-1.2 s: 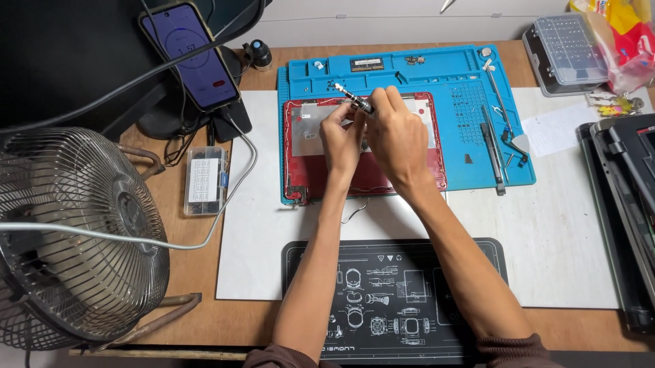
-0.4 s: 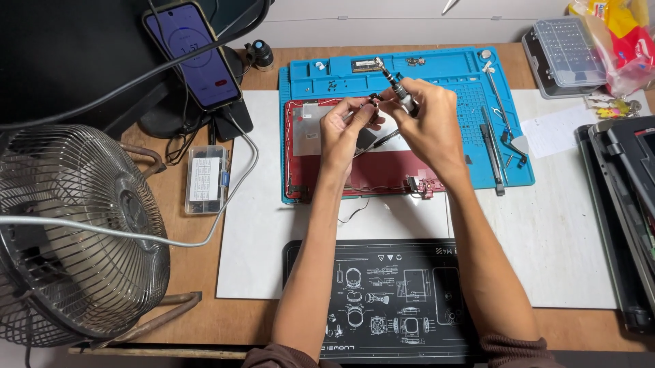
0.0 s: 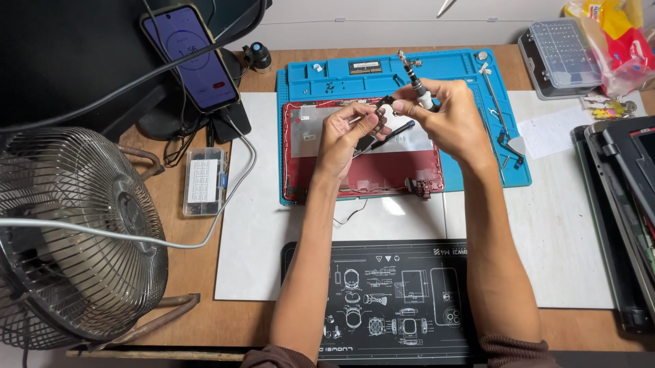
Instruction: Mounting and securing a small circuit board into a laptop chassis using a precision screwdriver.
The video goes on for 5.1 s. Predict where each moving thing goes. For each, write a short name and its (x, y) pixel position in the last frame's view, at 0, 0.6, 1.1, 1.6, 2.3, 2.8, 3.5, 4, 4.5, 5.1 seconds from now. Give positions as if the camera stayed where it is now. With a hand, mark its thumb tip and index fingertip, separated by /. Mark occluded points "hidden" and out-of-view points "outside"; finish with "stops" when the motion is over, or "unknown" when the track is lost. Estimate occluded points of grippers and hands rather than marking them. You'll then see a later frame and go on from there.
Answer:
precision screwdriver: (419, 88) (377, 99) (374, 103) (404, 90) (415, 87) (395, 94) (365, 109) (394, 100) (420, 90) (421, 89)
small black and silver hinge-like part: (382, 112) (372, 116) (367, 114) (375, 114) (377, 110) (372, 108) (362, 117) (374, 116) (385, 115) (385, 115)
left hand: (378, 112)/(381, 110) (379, 110)/(378, 114) (368, 105)/(368, 104) (373, 110)/(375, 109) (375, 109)/(375, 108) (374, 108)/(372, 108) (366, 107)/(365, 112) (376, 110)/(376, 111) (383, 115)/(384, 115) (381, 115)/(380, 119)
right hand: (392, 101)/(395, 97) (387, 116)/(385, 107) (380, 114)/(376, 106) (382, 111)/(384, 103) (387, 106)/(392, 95) (386, 109)/(389, 103) (378, 123)/(375, 114) (387, 114)/(388, 112) (398, 107)/(402, 105) (395, 105)/(401, 106)

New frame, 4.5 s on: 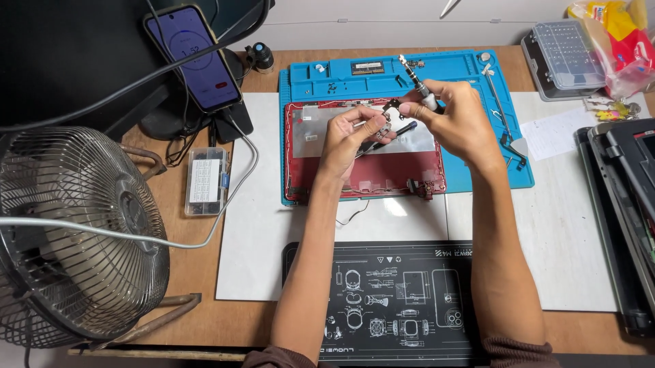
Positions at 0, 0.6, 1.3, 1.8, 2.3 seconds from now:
precision screwdriver: (423, 91) (424, 90) (412, 93) (390, 100) (464, 93)
small black and silver hinge-like part: (388, 116) (388, 115) (391, 116) (383, 119) (426, 126)
left hand: (385, 116)/(387, 115) (383, 116)/(383, 119) (390, 116)/(387, 120) (383, 113)/(379, 114) (423, 134)/(417, 134)
right hand: (401, 108)/(404, 106) (398, 106)/(404, 106) (404, 112)/(404, 106) (389, 114)/(394, 111) (436, 115)/(442, 119)

